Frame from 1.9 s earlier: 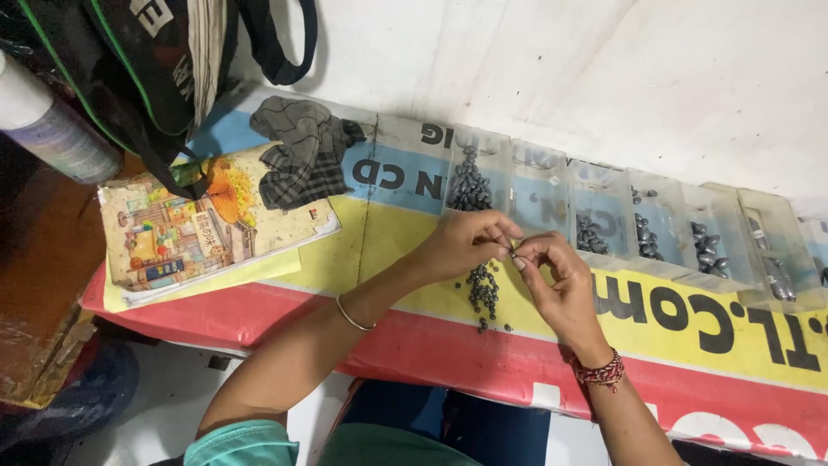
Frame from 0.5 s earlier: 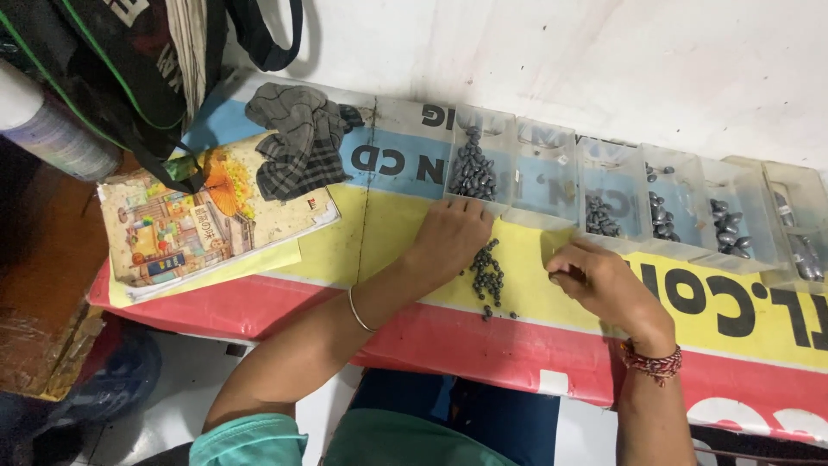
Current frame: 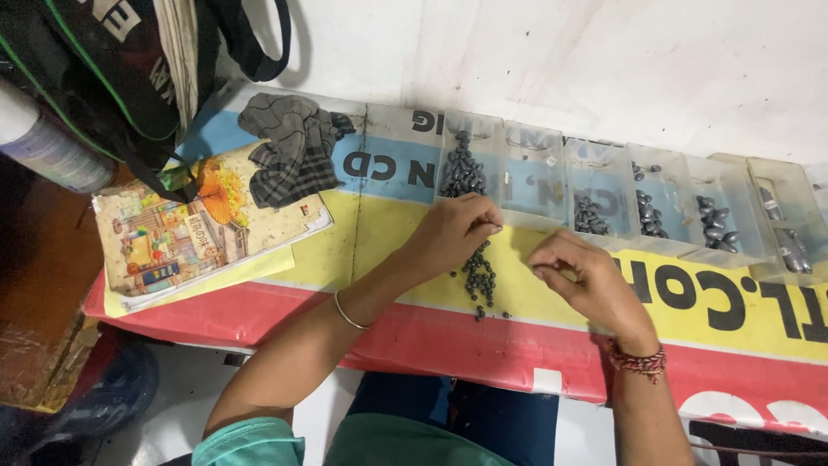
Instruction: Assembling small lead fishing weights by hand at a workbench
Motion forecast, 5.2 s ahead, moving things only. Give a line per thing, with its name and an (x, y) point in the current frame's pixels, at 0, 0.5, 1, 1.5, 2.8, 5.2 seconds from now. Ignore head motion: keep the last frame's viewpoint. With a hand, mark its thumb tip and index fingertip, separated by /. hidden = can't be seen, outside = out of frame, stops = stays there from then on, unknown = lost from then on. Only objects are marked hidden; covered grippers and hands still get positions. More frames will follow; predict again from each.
small lead fishing weight: (532, 268) (532, 248) (546, 222) hidden hidden hidden
thin metal pin: hidden (525, 244) hidden hidden (512, 232) hidden
left hand: (495, 224)/(494, 224) (522, 241)/(528, 238) (509, 212)/(510, 217) (468, 221)/(458, 231) (511, 238)/(513, 230) outside
right hand: (535, 272)/(526, 264) (535, 253)/(539, 238) (546, 216)/(546, 216) (551, 206)/(550, 205) (516, 244)/(523, 232) (480, 228)/(476, 228)

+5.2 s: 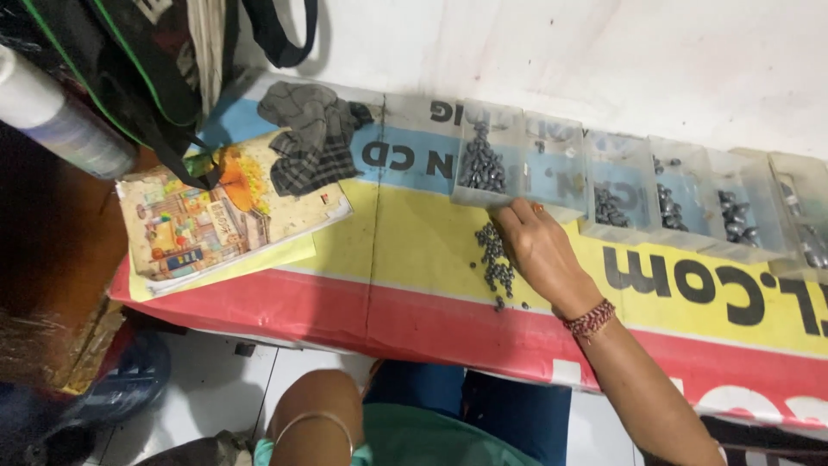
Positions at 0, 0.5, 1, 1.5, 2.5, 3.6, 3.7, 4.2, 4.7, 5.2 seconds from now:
left hand: outside (469, 267)/(470, 256) (505, 213)/(492, 219) (508, 212)/(507, 214) (487, 218)/(478, 226) (521, 205)/(526, 207) (526, 204)/(530, 209) (487, 203)/(475, 217) (477, 196)/(467, 219) (505, 208)/(502, 206)
right hand: (499, 220)/(495, 220) (504, 233)/(499, 232) (511, 244)/(517, 240) (562, 195)/(562, 195) (507, 226)/(507, 230) (526, 216)/(527, 209) (531, 212)/(534, 208) (548, 201)/(553, 197) (497, 214)/(491, 216) (527, 216)/(530, 212)

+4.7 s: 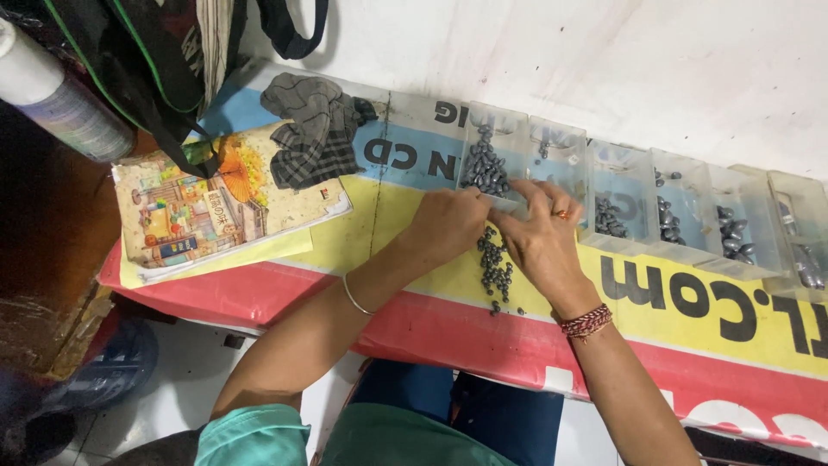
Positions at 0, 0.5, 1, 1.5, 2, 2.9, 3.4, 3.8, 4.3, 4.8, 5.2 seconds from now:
small lead fishing weight: hidden hidden hidden hidden hidden hidden (541, 220) (540, 220) (533, 218) (582, 195) hidden
left hand: (479, 199)/(468, 222) (507, 213)/(504, 211) (525, 212)/(529, 212) (514, 211)/(514, 214) (485, 222)/(476, 226) (491, 225)/(486, 231) (515, 214)/(522, 208) (522, 214)/(531, 201) (525, 213)/(532, 198) (508, 220)/(511, 214) (487, 226)/(479, 232)
right hand: (498, 219)/(491, 220) (528, 222)/(531, 218) (528, 224)/(538, 220) (583, 198)/(585, 201) (526, 217)/(525, 215) (545, 213)/(544, 210) (540, 227)/(545, 221) (538, 226)/(548, 217) (534, 226)/(538, 210) (584, 196)/(584, 191) (509, 228)/(510, 223)

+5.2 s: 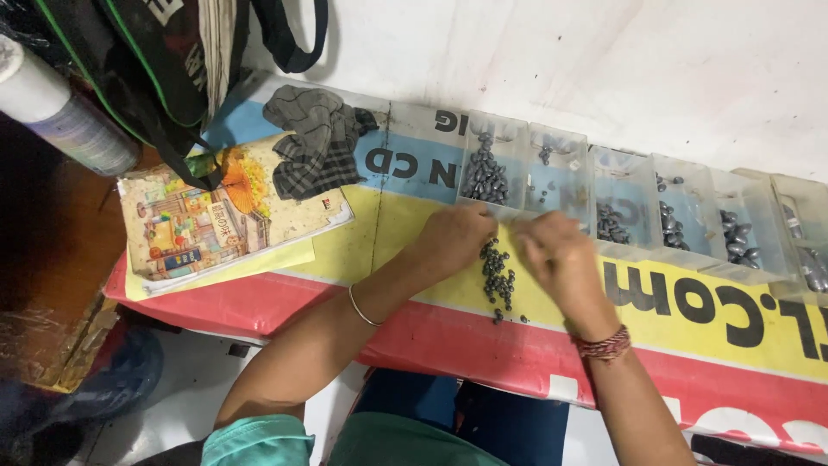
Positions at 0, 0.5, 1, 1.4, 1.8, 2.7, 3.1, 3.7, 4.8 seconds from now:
left hand: (488, 233)/(481, 239) (499, 230)/(492, 233) (526, 227)/(534, 212) (525, 225)/(533, 205) (522, 223)/(532, 201) (480, 237)/(476, 241) (489, 240)/(481, 242) (514, 226)/(508, 229) (517, 213)/(522, 208)
right hand: (510, 235)/(511, 230) (503, 242)/(506, 235) (543, 225)/(545, 221) (538, 230)/(540, 224) (551, 220)/(550, 218) (494, 248)/(488, 244) (497, 256)/(498, 245) (515, 238)/(522, 227) (568, 199)/(568, 195)

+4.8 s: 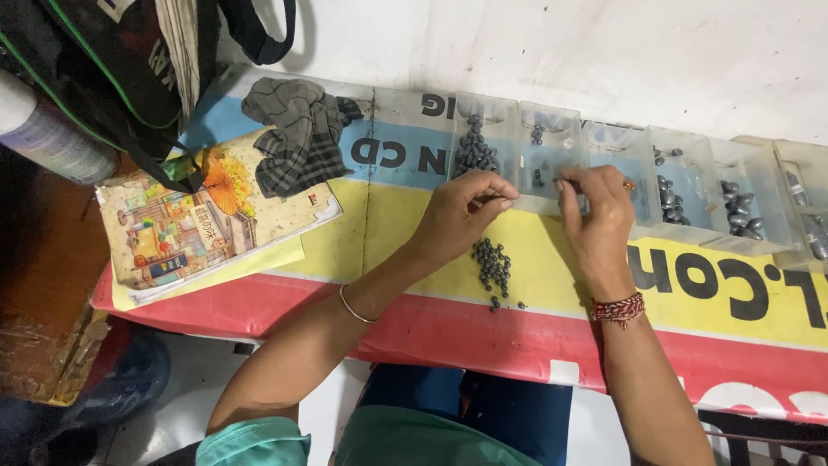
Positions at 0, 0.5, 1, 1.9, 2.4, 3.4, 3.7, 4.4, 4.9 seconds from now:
left hand: (509, 197)/(514, 192) (505, 200)/(511, 184) (507, 205)/(518, 192) (479, 226)/(475, 230) (482, 230)/(471, 237) (482, 206)/(474, 212) (481, 225)/(475, 227) (513, 216)/(514, 203) (512, 209)/(522, 187)
right hand: (562, 179)/(562, 175) (542, 194)/(545, 177) (548, 192)/(549, 192) (507, 220)/(510, 215) (502, 219)/(509, 220) (488, 238)/(481, 240) (497, 244)/(490, 236) (521, 225)/(518, 211) (555, 194)/(553, 191)

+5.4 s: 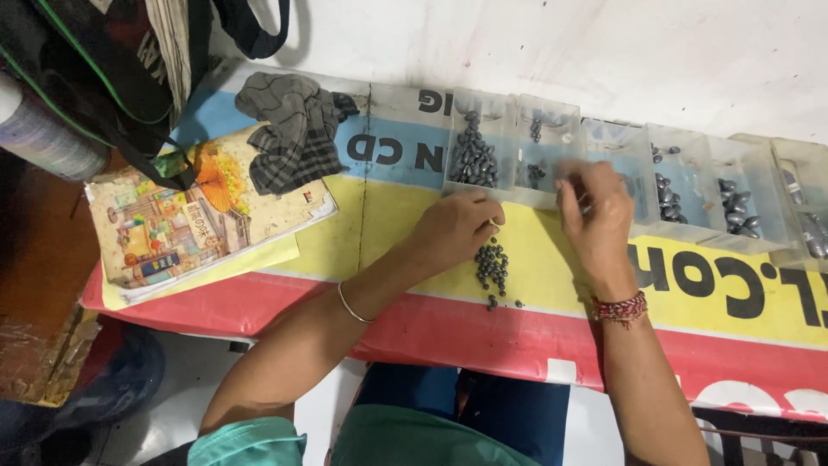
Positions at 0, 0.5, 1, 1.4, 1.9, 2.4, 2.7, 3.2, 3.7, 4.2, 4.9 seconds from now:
small lead fishing weight: hidden hidden hidden hidden hidden hidden (505, 255) (518, 231) (525, 219) (519, 220) hidden
left hand: (494, 225)/(497, 221) (494, 233)/(484, 231) (509, 215)/(507, 215) (517, 214)/(520, 212) (518, 208)/(519, 216) (486, 224)/(483, 223) (480, 233)/(475, 233) (506, 219)/(504, 219) (513, 209)/(519, 209) (515, 210)/(521, 218) (480, 233)/(483, 226)
right hand: (564, 180)/(567, 178) (512, 250)/(499, 242) (513, 237)/(512, 223) (519, 228)/(527, 215) (541, 205)/(544, 209) (566, 178)/(567, 177) (516, 257)/(505, 253) (519, 238)/(519, 230) (523, 225)/(529, 219) (517, 220)/(520, 212) (569, 176)/(568, 168)

